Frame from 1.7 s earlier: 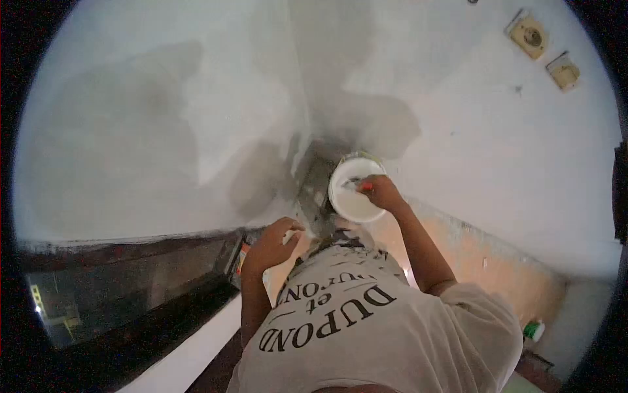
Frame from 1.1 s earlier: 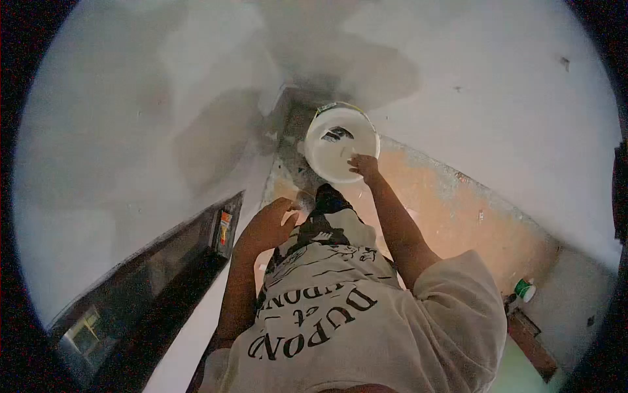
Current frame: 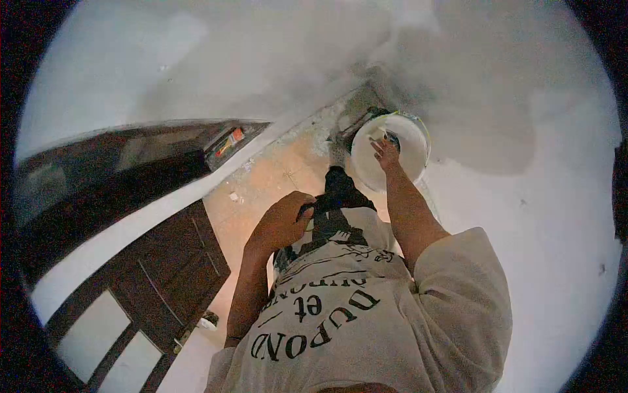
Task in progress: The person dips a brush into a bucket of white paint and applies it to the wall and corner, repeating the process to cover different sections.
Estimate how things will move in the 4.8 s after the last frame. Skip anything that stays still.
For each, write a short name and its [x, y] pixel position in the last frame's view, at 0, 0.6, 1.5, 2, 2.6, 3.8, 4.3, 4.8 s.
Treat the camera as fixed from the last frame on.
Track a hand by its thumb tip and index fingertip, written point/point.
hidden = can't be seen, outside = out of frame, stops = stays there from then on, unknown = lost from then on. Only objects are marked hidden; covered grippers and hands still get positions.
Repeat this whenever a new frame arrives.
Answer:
paintbrush with yellow and red handle: [379, 135] [381, 160] [414, 165] [546, 115] hidden hidden hidden hidden
left hand: [310, 211]/[311, 201] [345, 266]/[346, 255] [341, 325]/[348, 313] [306, 307]/[309, 292] [286, 281]/[305, 252] unknown
right hand: [382, 139]/[378, 138] [390, 155]/[380, 161] [447, 190]/[431, 175] [549, 190]/[530, 178] unknown

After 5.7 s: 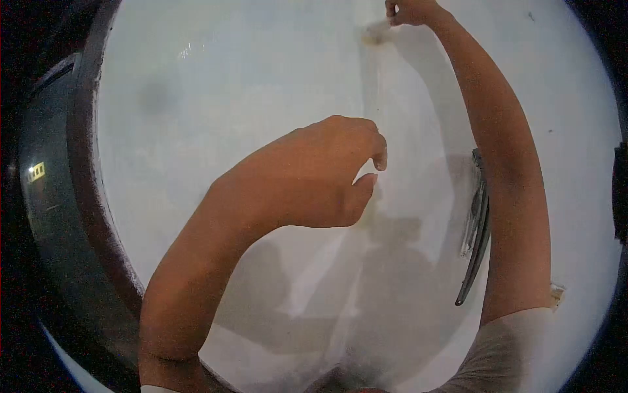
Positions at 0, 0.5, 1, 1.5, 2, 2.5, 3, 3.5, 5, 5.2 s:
paintbrush with yellow and red handle: [383, 27] outside [380, 30] outside outside [367, 0] outside outside [316, 12] [324, 79]
left hand: [362, 180]/[368, 165] [353, 163]/[358, 151] [316, 121]/[325, 111] [237, 75]/[250, 68] [234, 58]/[249, 51] [241, 74]/[256, 70] [261, 40]/[281, 28] [256, 81]/[275, 69] [218, 312]/[233, 288] [256, 361]/[273, 347]
right hand: [397, 26]/[396, 20] outside [397, 29]/[399, 22] outside outside outside outside outside [343, 17]/[346, 14] [348, 86]/[348, 78]

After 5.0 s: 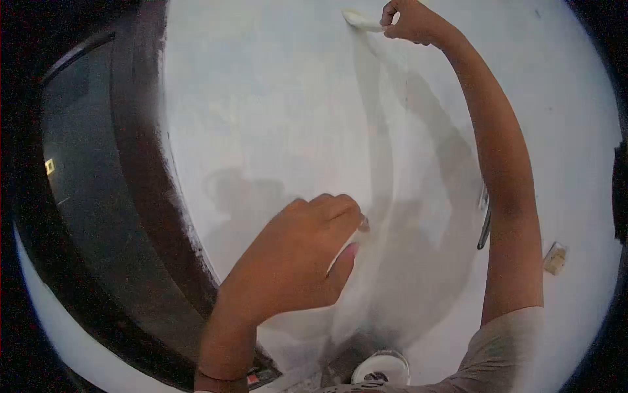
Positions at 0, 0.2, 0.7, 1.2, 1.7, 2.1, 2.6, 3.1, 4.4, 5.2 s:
paintbrush with yellow and red handle: [369, 25] [379, 82] [403, 64] [382, 180] [378, 351] [399, 391] outside outside outside outside
white paint bucket: [381, 371] [381, 371] [381, 371] [381, 371] [381, 371] [381, 371] [384, 371] [375, 372] [380, 389] outside
left hand: [348, 250]/[362, 230] [357, 294]/[370, 279] [366, 290]/[379, 271] [367, 336]/[380, 322] [361, 359]/[367, 352] [385, 364]/[387, 362] [379, 355]/[382, 347] [370, 352]/[376, 346] [400, 375]/[391, 380] [400, 381]/[392, 391]
right hand: [392, 32]/[394, 29] [398, 89]/[397, 83] [423, 67]/[423, 65] [397, 184]/[402, 181] [381, 356]/[388, 356] outside outside outside outside outside

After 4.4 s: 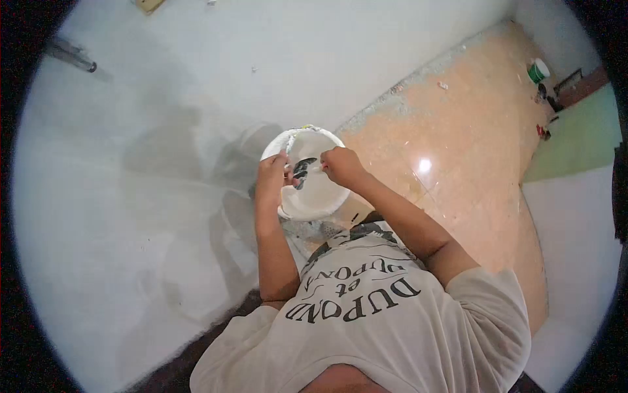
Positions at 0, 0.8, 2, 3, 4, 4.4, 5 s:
paintbrush with yellow and red handle: [316, 168] [325, 172] [401, 145] hidden hidden hidden hidden
white paint bucket: [305, 174] [315, 172] [357, 189] [344, 188] [299, 200] [297, 191] [309, 184]
left hand: [285, 149]/[291, 160] [293, 150]/[308, 162] [303, 148]/[328, 155] [303, 151]/[333, 143] [153, 86]/[208, 66] [141, 90]/[208, 62] unknown
right hand: [326, 167]/[327, 164] [328, 169]/[332, 173] [442, 157]/[427, 155] unknown

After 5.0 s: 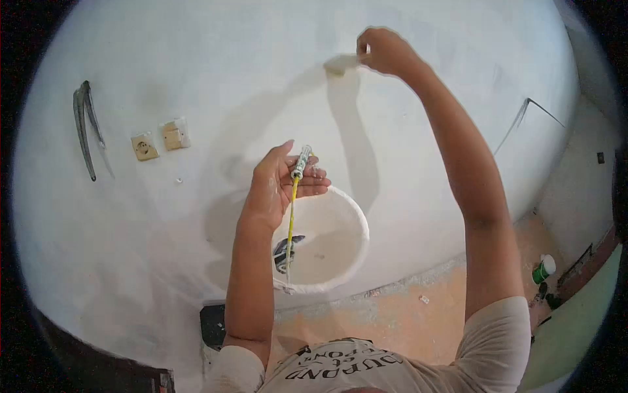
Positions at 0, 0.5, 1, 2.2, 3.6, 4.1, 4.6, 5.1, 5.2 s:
paintbrush with yellow and red handle: [348, 62] [335, 35] [319, 7] outside [364, 75] outside [353, 86] outside outside
white paint bucket: [308, 239] [305, 234] [302, 237] [312, 233] [283, 224] [289, 229] [303, 232] stops
left hand: [285, 138]/[314, 161] [280, 143]/[312, 168] [275, 152]/[309, 172] [277, 167]/[308, 178] [269, 156]/[306, 176] [273, 157]/[311, 180] [273, 154]/[312, 175] stops
right hand: [364, 54]/[363, 52] outside [340, 33]/[337, 33] [392, 8]/[388, 4] [381, 81]/[385, 80] outside [370, 94]/[369, 90] outside outside

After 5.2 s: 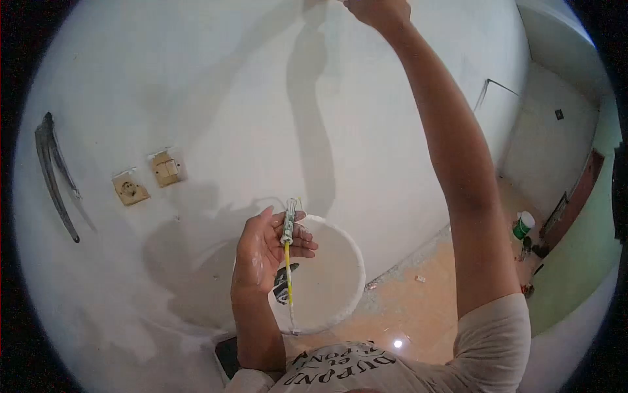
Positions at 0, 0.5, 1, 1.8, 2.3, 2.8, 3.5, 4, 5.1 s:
paintbrush with yellow and red handle: [321, 13] [286, 72] [329, 183] [311, 280] [295, 308] [270, 303] [326, 313] [327, 312] [270, 308]
white paint bucket: [303, 274] [300, 268] [288, 273] [260, 301] [257, 306] [255, 314] [255, 302] [248, 293] [235, 296]
black plastic stool: [228, 356] [228, 356] [228, 356] [228, 356] [228, 356] [249, 316] [293, 327] [294, 314] hidden
left hand: [263, 207]/[302, 215] [258, 205]/[296, 212] [260, 238]/[279, 246] [249, 298]/[253, 302] [241, 315]/[249, 318] [238, 328]/[245, 332] [242, 309]/[247, 319] [234, 301]/[238, 309] [230, 344]/[234, 337]
right hand: outside [307, 93]/[305, 92] [338, 191]/[347, 202] [313, 286]/[321, 293] [289, 318]/[291, 321] [266, 310]/[266, 315] [320, 316]/[314, 323] [320, 311]/[318, 316] [266, 315]/[270, 322]

